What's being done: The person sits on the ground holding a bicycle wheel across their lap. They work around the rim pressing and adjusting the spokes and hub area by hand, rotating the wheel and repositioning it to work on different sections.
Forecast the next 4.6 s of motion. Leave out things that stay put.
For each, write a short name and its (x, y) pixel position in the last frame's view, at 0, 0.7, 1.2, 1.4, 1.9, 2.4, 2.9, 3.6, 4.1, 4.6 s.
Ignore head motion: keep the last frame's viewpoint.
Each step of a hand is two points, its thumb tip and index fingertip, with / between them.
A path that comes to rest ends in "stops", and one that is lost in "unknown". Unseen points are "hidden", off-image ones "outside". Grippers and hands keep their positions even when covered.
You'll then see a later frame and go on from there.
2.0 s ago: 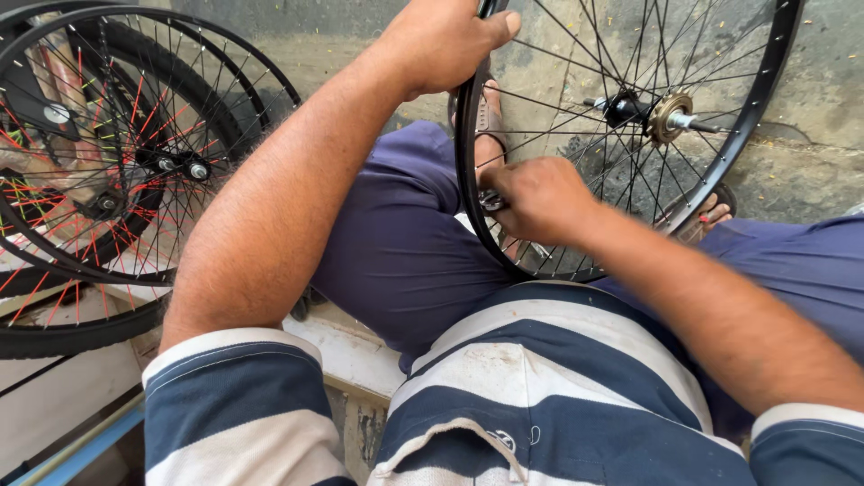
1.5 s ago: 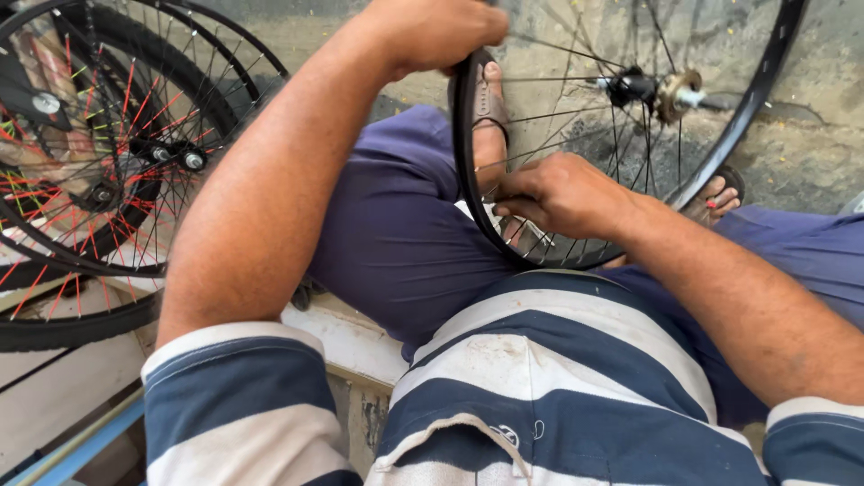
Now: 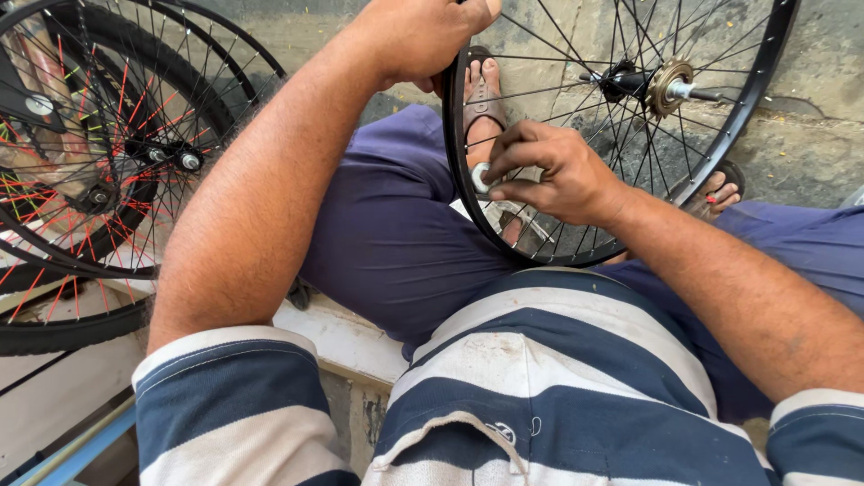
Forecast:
left hand: (484, 22)/(486, 25) (495, 14)/(481, 47) (498, 11)/(477, 50) (494, 16)/(474, 56) (488, 5)/(466, 51) (499, 2)/(482, 45) outside outside/(470, 12) outside/(476, 30) outside/(482, 33)
right hand: (493, 197)/(495, 176) (489, 204)/(485, 173) (493, 201)/(491, 181) (497, 200)/(498, 160) (497, 202)/(484, 158) (483, 199)/(473, 172) (502, 189)/(496, 178) (495, 165)/(490, 156) (486, 198)/(485, 170) (491, 184)/(498, 147)

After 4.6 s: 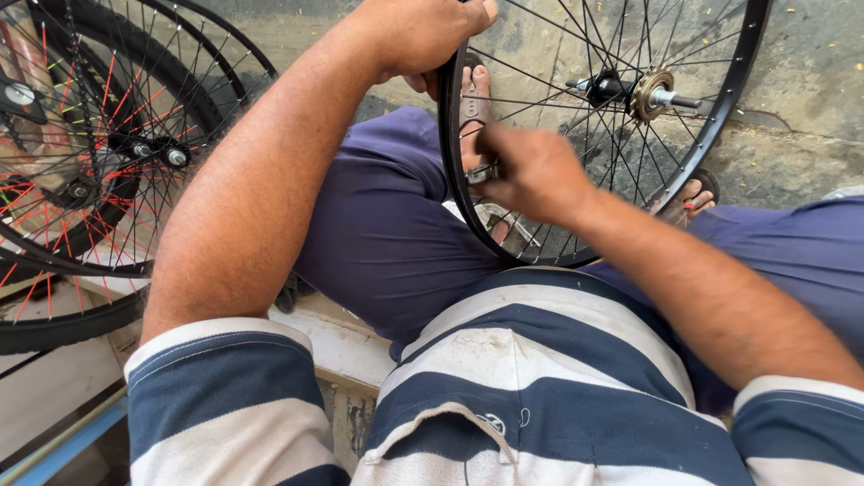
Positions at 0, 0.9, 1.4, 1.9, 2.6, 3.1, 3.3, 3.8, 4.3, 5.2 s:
small round metal spoke wrench: (479, 174) (475, 172) (477, 172) (479, 173) (477, 175) (504, 155) (473, 164) (475, 164) (477, 165) (482, 168)
left hand: (485, 7)/(472, 45) (485, 13)/(465, 55) (486, 19)/(464, 51) (489, 17)/(459, 65) (479, 13)/(458, 48) (486, 15)/(457, 53) (493, 7)/(462, 53) (458, 37)/(440, 72) (487, 27)/(498, 20) (474, 34)/(490, 19)
right hand: (479, 189)/(486, 154) (474, 197)/(472, 165) (472, 195)/(479, 163) (480, 192)/(482, 146) (482, 196)/(476, 170) (508, 181)/(508, 161) (479, 166)/(476, 156) (471, 191)/(470, 157) (476, 187)/(476, 159) (475, 187)/(485, 152)

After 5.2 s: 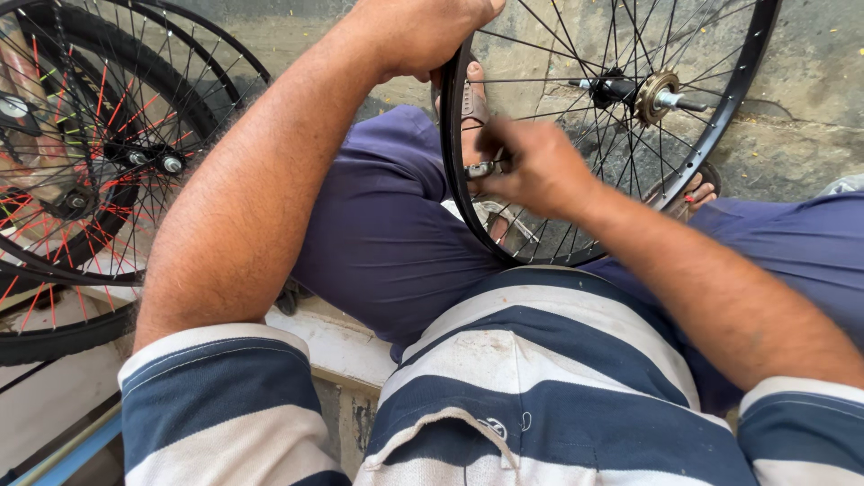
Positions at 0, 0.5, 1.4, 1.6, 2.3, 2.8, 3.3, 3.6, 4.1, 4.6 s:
small round metal spoke wrench: (481, 169) (478, 178) (484, 143) (482, 139) (482, 137) (481, 147) (480, 143) (482, 151) (481, 148) (477, 146)
right hand: (474, 188)/(484, 152) (489, 188)/(484, 167) (483, 158)/(484, 120) (485, 161)/(478, 130) (491, 162)/(488, 136) (494, 162)/(482, 139) (474, 169)/(471, 135) (477, 166)/(477, 130) (479, 168)/(479, 132) (478, 174)/(476, 140)

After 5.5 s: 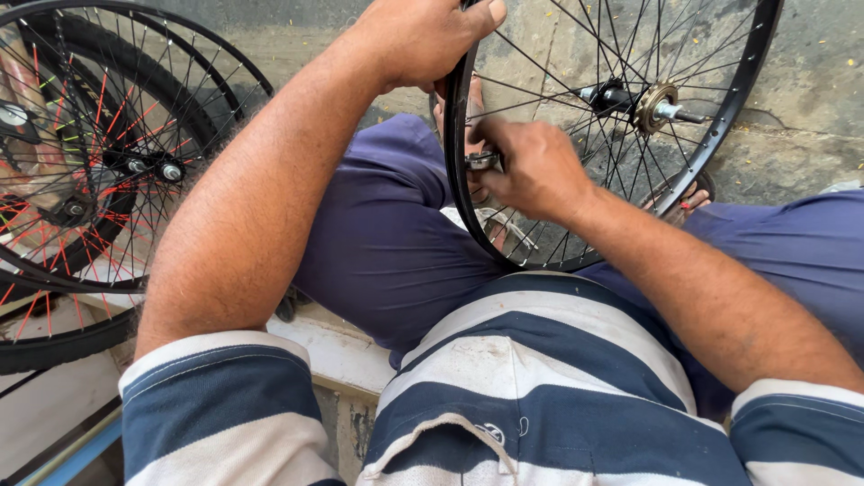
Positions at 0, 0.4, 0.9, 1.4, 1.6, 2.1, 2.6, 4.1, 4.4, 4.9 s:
small round metal spoke wrench: (481, 161) (481, 160) (481, 161) (476, 199) (491, 186) (472, 165) (480, 174) (485, 169) stops
left hand: (494, 9)/(473, 35) (494, 9)/(475, 35) (495, 11)/(474, 40) (485, 14)/(462, 41) (475, 43)/(452, 64) (485, 31)/(468, 71) (494, 32)/(477, 78) (497, 24)/(476, 74) (494, 25)/(474, 65) (495, 21)/(477, 63)
right hand: (477, 173)/(484, 140) (478, 175)/(479, 134) (479, 173)/(474, 133) (480, 214)/(481, 194) (496, 204)/(499, 181) (488, 172)/(481, 161) (480, 191)/(477, 157) (478, 181)/(481, 143) (470, 182)/(481, 146) (492, 178)/(484, 156)

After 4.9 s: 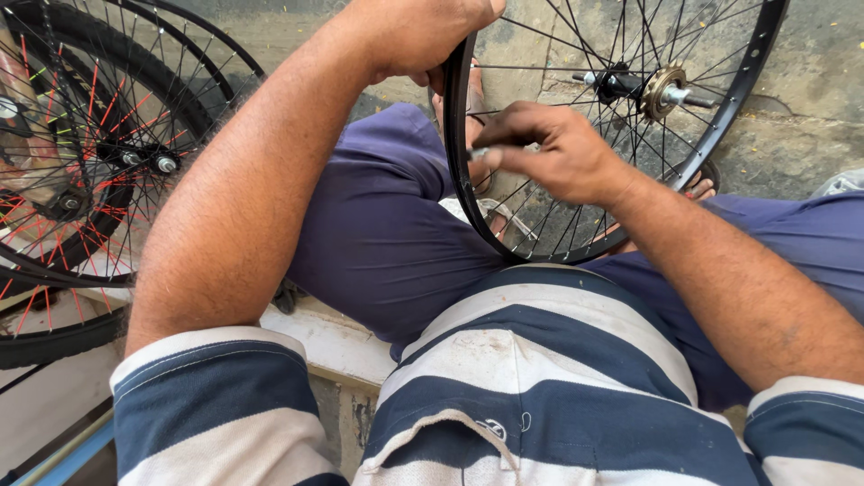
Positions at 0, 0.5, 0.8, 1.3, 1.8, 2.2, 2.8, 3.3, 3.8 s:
small round metal spoke wrench: (481, 155) (479, 162) (492, 193) (476, 148) stops
left hand: (496, 4)/(477, 48) outside outside outside/(465, 38) (483, 7)/(462, 39) outside/(470, 29) outside/(484, 8) outside/(472, 22) (480, 8)/(474, 15)
right hand: (493, 167)/(486, 145) (482, 177)/(478, 155) (501, 213)/(494, 193) (484, 154)/(481, 139) (476, 182)/(478, 152) (479, 176)/(485, 146) (474, 174)/(473, 143) (483, 175)/(485, 145) (478, 163)/(474, 134)

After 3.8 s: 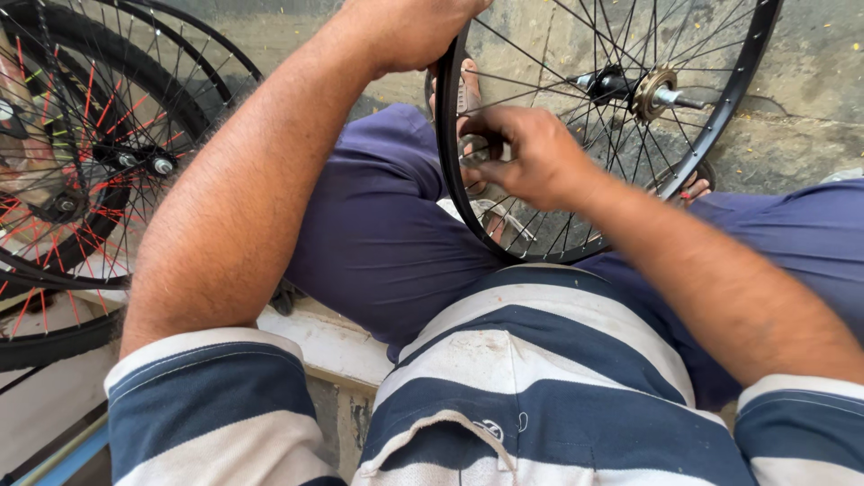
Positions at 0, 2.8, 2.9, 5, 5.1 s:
small round metal spoke wrench: (474, 157) (482, 170) (481, 170) (484, 174) (484, 177)
left hand: (476, 12)/(469, 18) (469, 6)/(453, 46) (465, 11)/(450, 52) unknown
right hand: (474, 165)/(470, 137) (476, 196)/(467, 160) (475, 201)/(463, 164) (485, 188)/(493, 160) (483, 186)/(483, 160)

